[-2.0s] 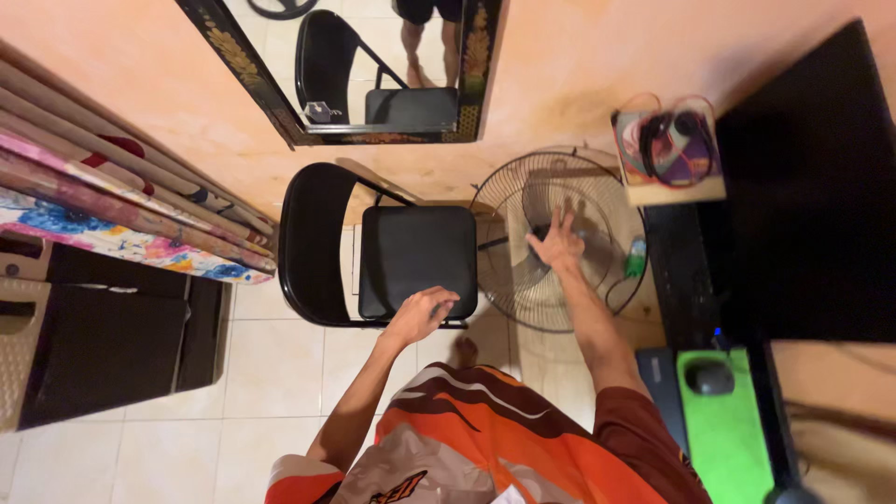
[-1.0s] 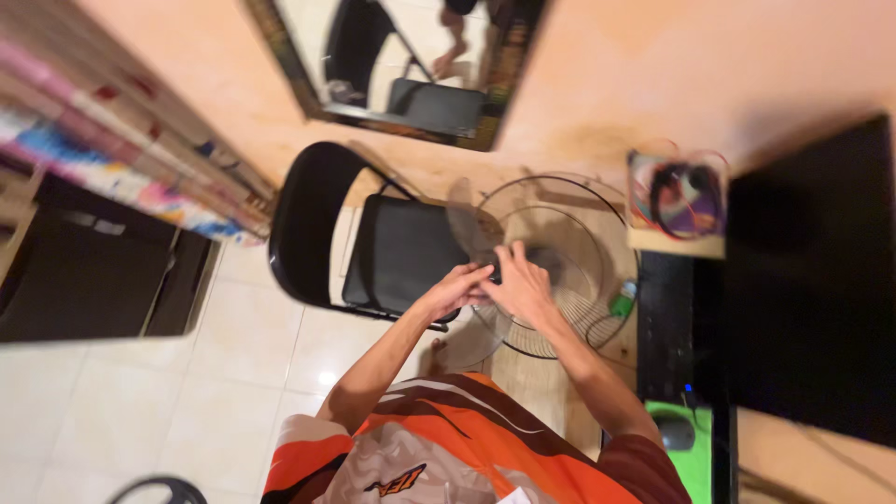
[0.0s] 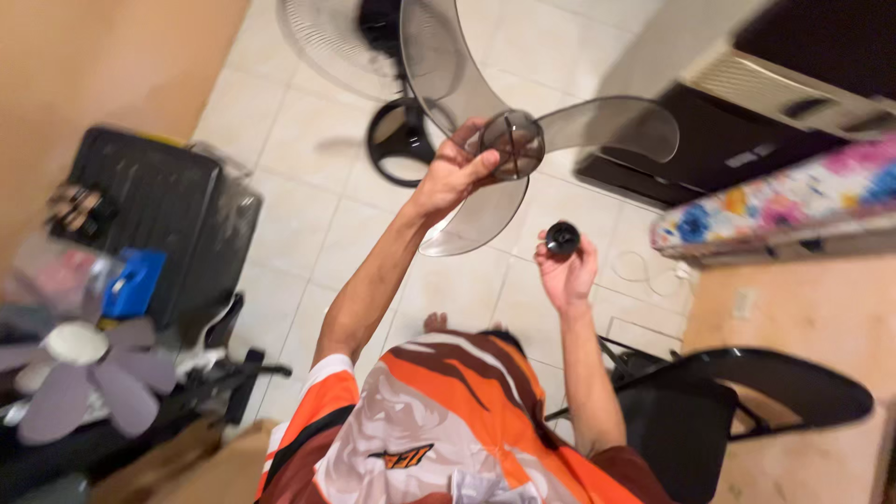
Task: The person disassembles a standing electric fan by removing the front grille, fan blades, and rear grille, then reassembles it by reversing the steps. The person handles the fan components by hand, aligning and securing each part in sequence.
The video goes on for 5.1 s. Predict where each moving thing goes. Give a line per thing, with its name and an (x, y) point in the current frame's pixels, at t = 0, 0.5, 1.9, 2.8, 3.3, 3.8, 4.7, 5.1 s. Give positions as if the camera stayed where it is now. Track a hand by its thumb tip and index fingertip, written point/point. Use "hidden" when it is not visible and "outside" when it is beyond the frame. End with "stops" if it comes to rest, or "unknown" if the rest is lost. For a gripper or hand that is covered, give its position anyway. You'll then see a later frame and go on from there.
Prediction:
translucent three-blade fan propeller: (511, 144) (407, 74) (411, 17) (428, 31) (418, 48) stops
round black blade-lock cap: (563, 238) (508, 155) (437, 10) (450, 33) (435, 39) stops
left hand: (496, 151)/(499, 122) (388, 81)/(405, 60) (401, 44)/(414, 24) (394, 50)/(405, 44) (426, 43)/(425, 48) (429, 49)/(426, 53) stops
right hand: (586, 234)/(561, 221) (530, 144)/(503, 140) (416, 28)/(424, 8) (439, 48)/(442, 44) (429, 56)/(424, 41) (429, 54)/(428, 43) (429, 57)/(429, 44) (427, 50)/(428, 37)

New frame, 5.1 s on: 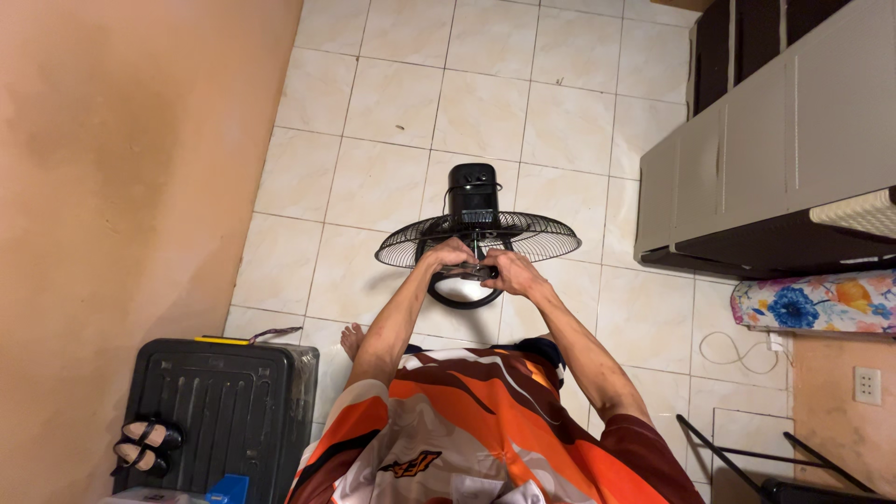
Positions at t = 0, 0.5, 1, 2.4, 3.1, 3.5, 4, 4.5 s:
left hand: (478, 262)/(477, 264) (484, 249)/(478, 257) (481, 250)/(478, 258) (473, 254)/(468, 259) (454, 280)/(469, 262) (444, 264)/(463, 257) (441, 268)/(461, 256) (467, 282)/(466, 250)

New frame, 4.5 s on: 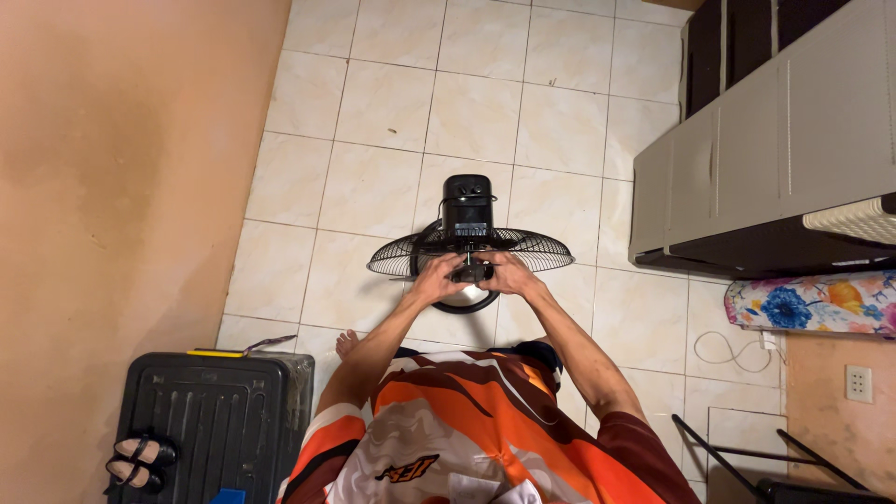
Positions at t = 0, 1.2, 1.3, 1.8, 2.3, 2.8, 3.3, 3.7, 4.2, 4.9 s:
left hand: (469, 285)/(466, 254) (473, 248)/(468, 249) (473, 249)/(467, 250) (481, 253)/(471, 256) (477, 252)/(480, 256) (475, 248)/(474, 257) (478, 256)/(469, 261) (466, 263)/(472, 255) (462, 275)/(448, 263) (473, 273)/(479, 276)

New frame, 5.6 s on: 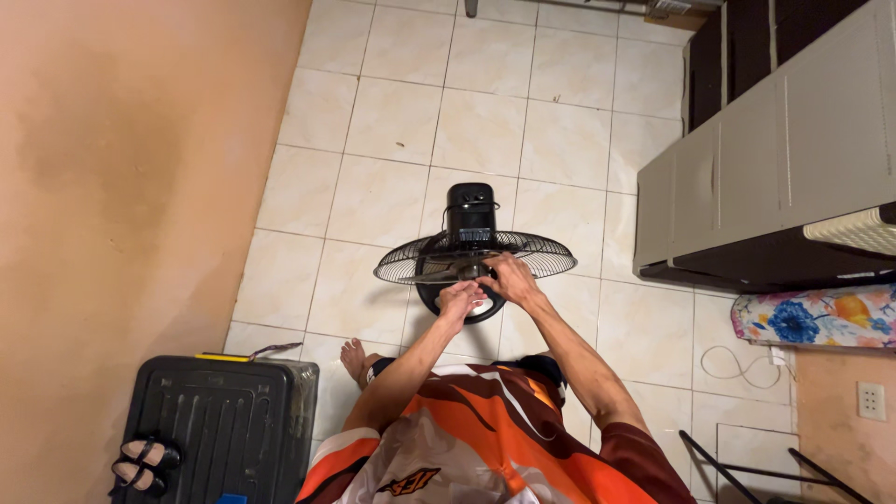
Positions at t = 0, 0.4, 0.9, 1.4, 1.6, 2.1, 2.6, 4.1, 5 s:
round black blade-lock cap: hidden hidden hidden hidden (495, 278) (491, 293) (482, 292) (488, 289) (485, 284)
left hand: (477, 279)/(480, 279) (477, 277)/(481, 277) (475, 274)/(479, 276) (473, 271)/(476, 273) (474, 268)/(477, 269) (496, 299)/(493, 284) (480, 294)/(482, 280) (484, 292)/(483, 277) (486, 282)/(479, 288)

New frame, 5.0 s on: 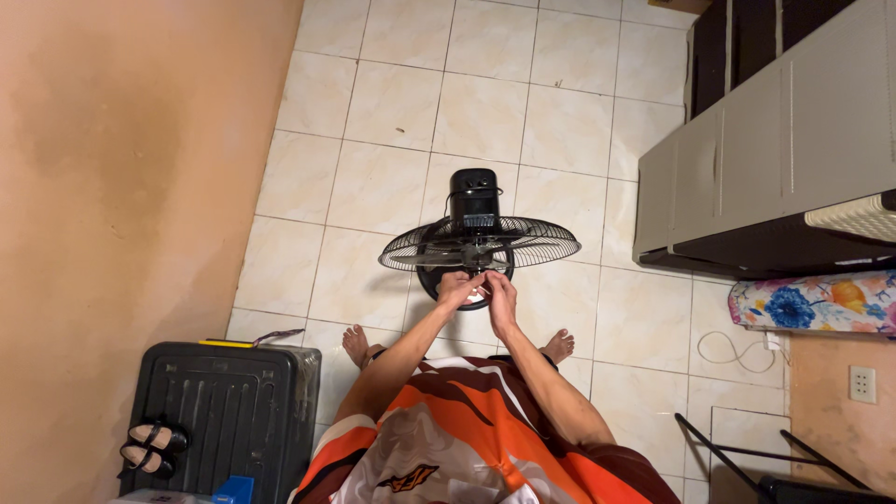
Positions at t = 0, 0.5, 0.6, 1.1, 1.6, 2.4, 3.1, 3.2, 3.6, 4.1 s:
left hand: (484, 274)/(477, 280) (473, 264)/(482, 268) (473, 264)/(483, 269) (469, 270)/(474, 283) (457, 267)/(461, 278) (463, 272)/(461, 264) (477, 276)/(466, 266) (475, 275)/(468, 267) (474, 275)/(464, 266) (463, 278)/(468, 263)

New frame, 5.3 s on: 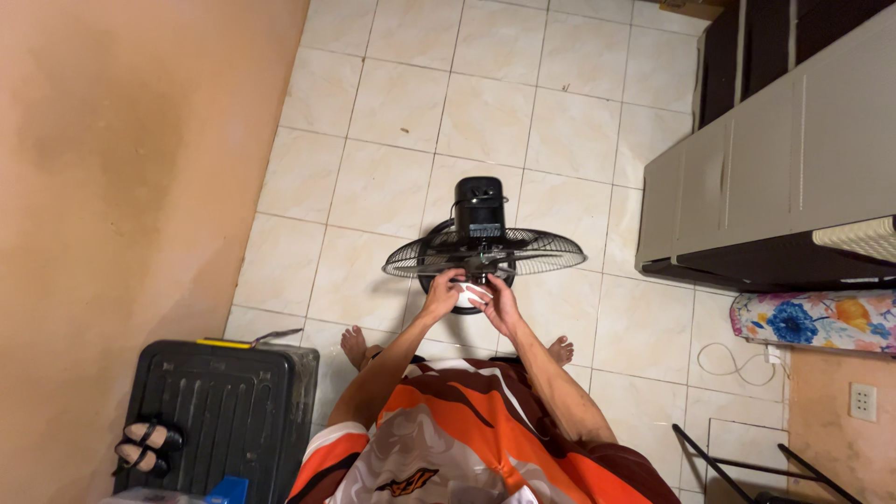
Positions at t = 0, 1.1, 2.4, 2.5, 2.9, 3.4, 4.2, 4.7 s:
left hand: (467, 280)/(469, 264) (467, 283)/(471, 271) (475, 280)/(466, 281) (467, 282)/(473, 273) (469, 275)/(471, 269) (464, 267)/(456, 270) (456, 255)/(451, 257) (488, 273)/(472, 248)
right hand: (491, 273)/(478, 274) (498, 267)/(478, 274) (496, 267)/(479, 274) (497, 267)/(479, 275) (497, 266)/(480, 273) (478, 268)/(466, 275) (466, 273)/(475, 278) (478, 260)/(476, 273)

